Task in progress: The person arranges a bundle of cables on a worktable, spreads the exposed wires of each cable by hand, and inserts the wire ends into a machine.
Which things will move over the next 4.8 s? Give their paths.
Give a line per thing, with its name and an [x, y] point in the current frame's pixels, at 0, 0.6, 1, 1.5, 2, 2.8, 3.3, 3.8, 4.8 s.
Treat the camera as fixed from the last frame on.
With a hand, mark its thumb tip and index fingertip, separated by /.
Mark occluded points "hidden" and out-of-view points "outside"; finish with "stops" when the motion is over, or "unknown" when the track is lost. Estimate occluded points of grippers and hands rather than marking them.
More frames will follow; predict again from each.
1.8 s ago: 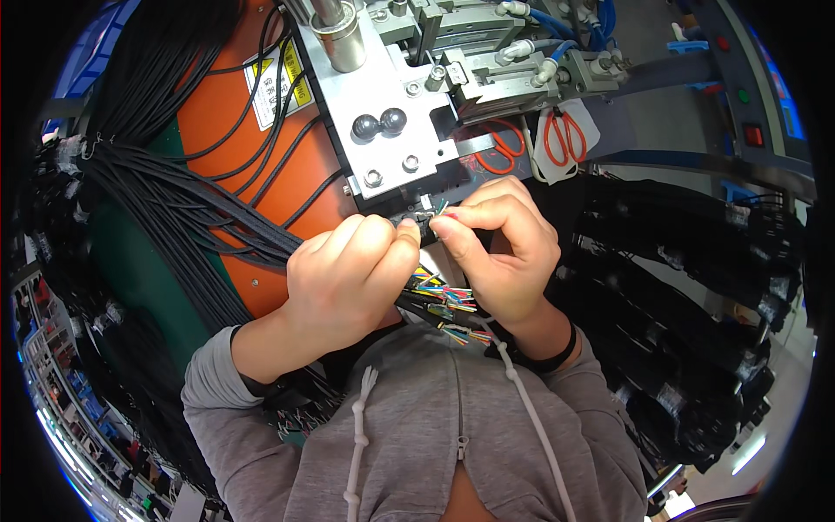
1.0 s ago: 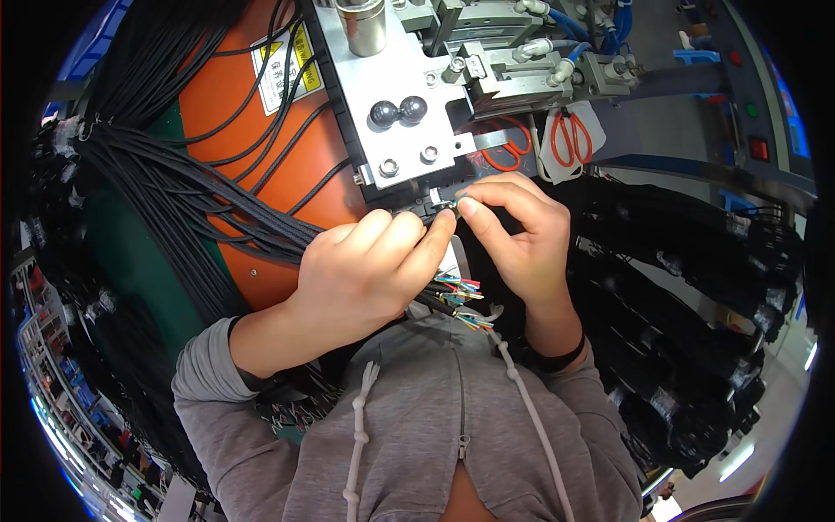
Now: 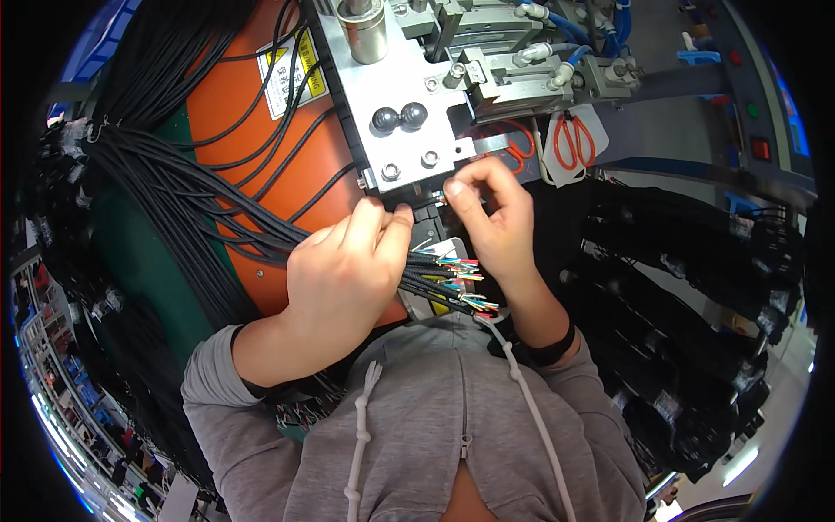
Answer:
bundle of black cables: [228, 206] [227, 198] [229, 195] [233, 200] [231, 201] [232, 197] [227, 189] [215, 187] [230, 197]
left hand: [389, 245]/[402, 209] [431, 259]/[436, 227] [427, 249]/[419, 220] [409, 251]/[433, 218] [404, 247]/[431, 206] [396, 239]/[422, 202] [404, 236]/[408, 209] [436, 255]/[434, 227] [411, 252]/[441, 217]
right hand: [449, 188]/[455, 187] [452, 250]/[462, 235] [430, 234]/[453, 212] [458, 229]/[467, 221] [454, 199]/[461, 199] [443, 193]/[450, 194] [453, 251]/[469, 240] [444, 251]/[469, 229] [462, 212]/[471, 206]

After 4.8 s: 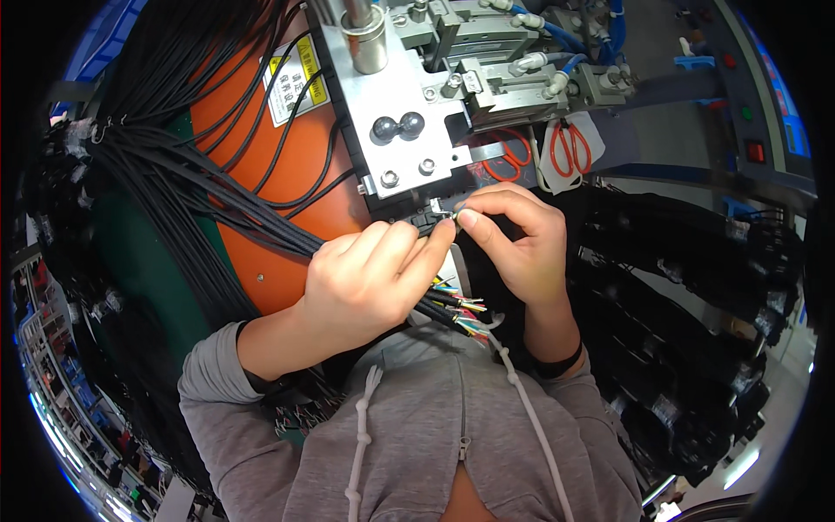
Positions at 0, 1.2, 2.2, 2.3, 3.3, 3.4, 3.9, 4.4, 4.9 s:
left hand: [408, 258]/[437, 223] [386, 252]/[395, 221] [403, 250]/[418, 221] [403, 252]/[421, 219] [400, 247]/[427, 212] [400, 241]/[427, 208] [392, 244]/[397, 222] [427, 261]/[430, 229] [425, 259]/[420, 239]
right hand: [458, 218]/[466, 213] [443, 240]/[447, 231] [451, 227]/[467, 220] [454, 231]/[468, 223] [448, 203]/[453, 205] [445, 201]/[451, 204] [455, 251]/[464, 242] [436, 259]/[464, 233] [424, 264]/[442, 234]

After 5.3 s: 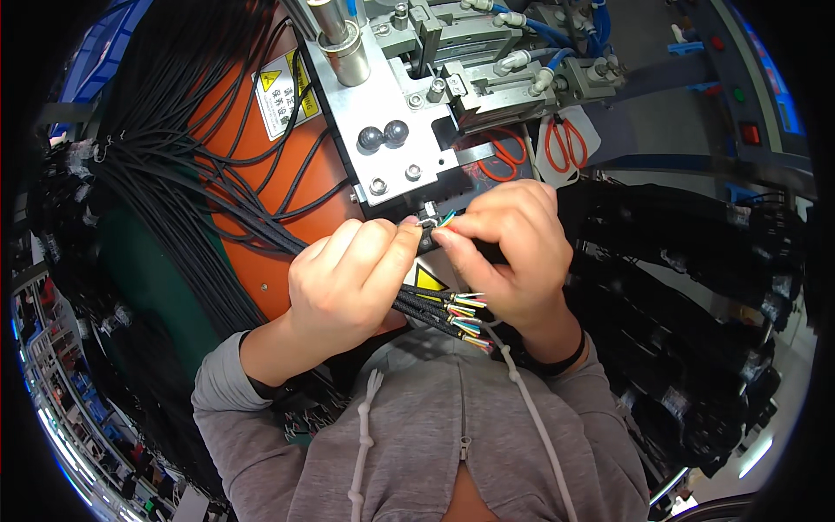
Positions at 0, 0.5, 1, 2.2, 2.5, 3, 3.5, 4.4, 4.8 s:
left hand: [408, 252]/[410, 225] [407, 262]/[430, 225] [405, 253]/[424, 211] [390, 247]/[392, 226] [416, 254]/[416, 225] [423, 256]/[417, 232] [424, 255]/[419, 236] [402, 252]/[417, 229] [399, 260]/[422, 221]
right hand: [443, 231]/[459, 222] [450, 214]/[462, 214] [444, 204]/[451, 205] [439, 207]/[448, 196] [460, 265]/[466, 248] [427, 251]/[454, 221] [441, 261]/[470, 215] [451, 239]/[459, 231] [444, 208]/[455, 210]

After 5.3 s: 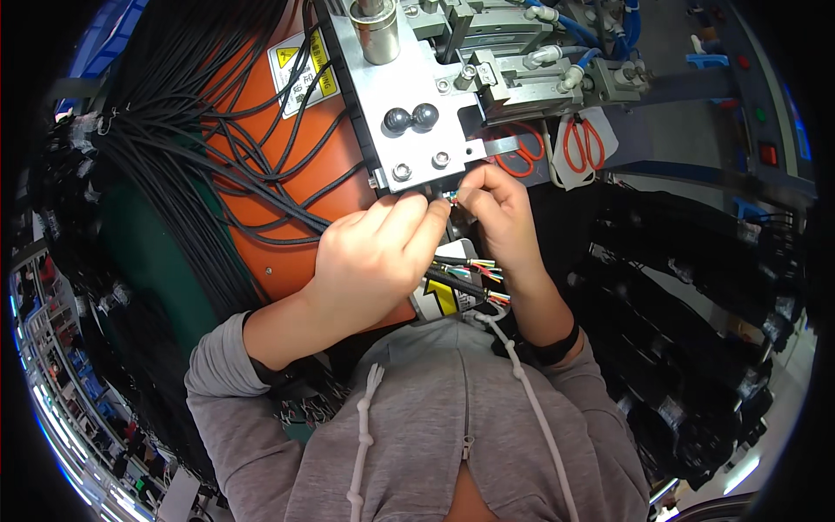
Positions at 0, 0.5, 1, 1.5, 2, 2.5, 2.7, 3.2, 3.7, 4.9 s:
left hand: [415, 235]/[440, 202] [396, 239]/[400, 216] [438, 257]/[449, 225] [420, 247]/[429, 228] [419, 240]/[431, 223] [417, 250]/[450, 217] [414, 249]/[441, 208] [408, 236]/[434, 203] [423, 242]/[427, 211] [419, 248]/[442, 220]
right hand: [453, 196]/[462, 202] [459, 215]/[470, 203] [461, 249]/[481, 223] [447, 238]/[465, 223] [452, 222]/[473, 216] [466, 205]/[476, 207] [463, 201]/[469, 204] [451, 193]/[461, 194] [456, 267]/[466, 244] [470, 234]/[482, 226]

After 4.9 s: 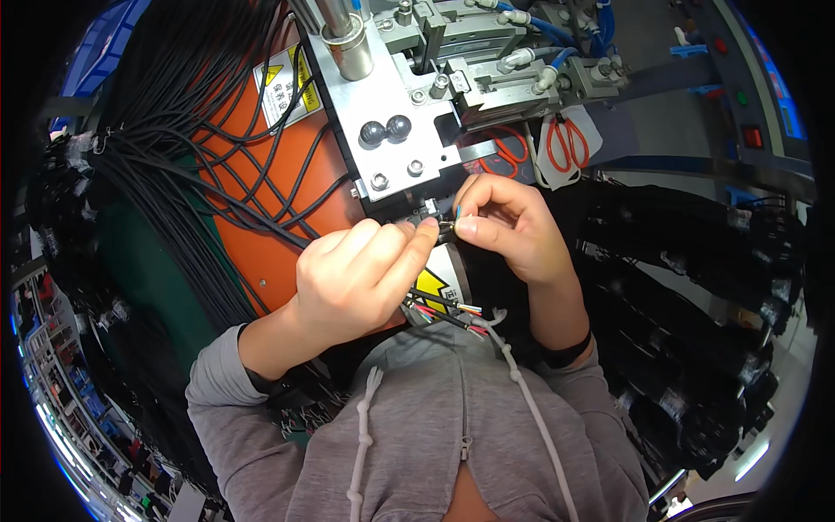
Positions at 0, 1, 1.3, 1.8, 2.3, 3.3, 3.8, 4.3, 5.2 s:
bundle of black cables: [227, 200] [227, 206] [225, 200] [224, 195] [223, 197] [228, 202] [227, 201] [228, 198] [227, 183]
left hand: [404, 254]/[425, 225] [402, 248]/[422, 212] [399, 237]/[420, 207] [409, 249]/[405, 219] [422, 252]/[413, 226] [406, 259]/[435, 219] [400, 248]/[426, 210] [395, 243]/[415, 210] [401, 246]/[404, 219]
right hand: [454, 237]/[465, 229] [445, 200]/[450, 201] [439, 197]/[448, 199] [451, 267]/[462, 242] [429, 237]/[446, 217] [448, 206]/[462, 209] [442, 207]/[450, 205] [436, 204]/[443, 193] [427, 269]/[435, 256]

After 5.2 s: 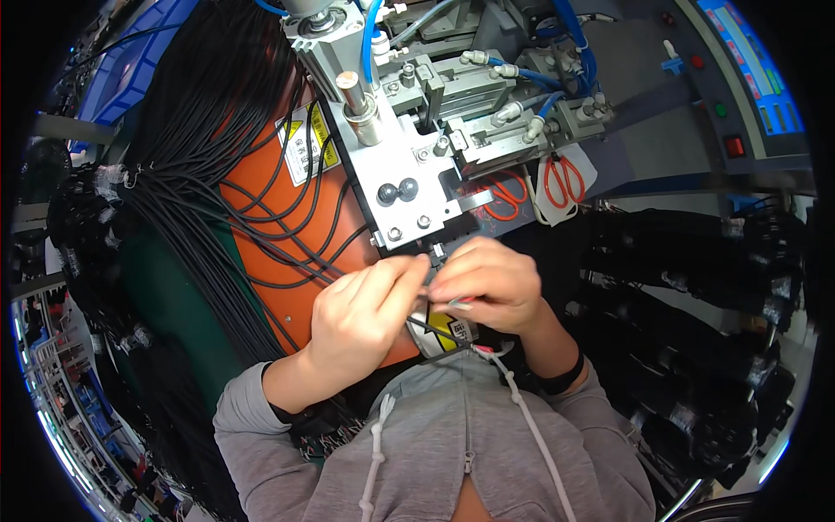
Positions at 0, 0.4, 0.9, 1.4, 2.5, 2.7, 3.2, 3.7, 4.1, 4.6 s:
bundle of black cables: [258, 227] [260, 234] [259, 235] [260, 238] [257, 244] [255, 238] [257, 237] [260, 238] [262, 244] [260, 248]
left hand: [413, 284]/[416, 261] [427, 287]/[424, 265] [417, 285]/[421, 264] [408, 291]/[428, 259] [409, 283]/[433, 252] [413, 281]/[435, 252] [408, 280]/[415, 259] [414, 288]/[417, 269] [432, 298]/[430, 285] [419, 288]/[423, 276]
right hand: [437, 304]/[443, 292] [436, 286]/[453, 252] [436, 284]/[446, 264] [454, 280]/[471, 271] [452, 244]/[459, 245] [451, 244]/[457, 243] [447, 243]/[452, 236] [457, 315]/[465, 305] [442, 293]/[456, 274] [448, 271]/[464, 269]

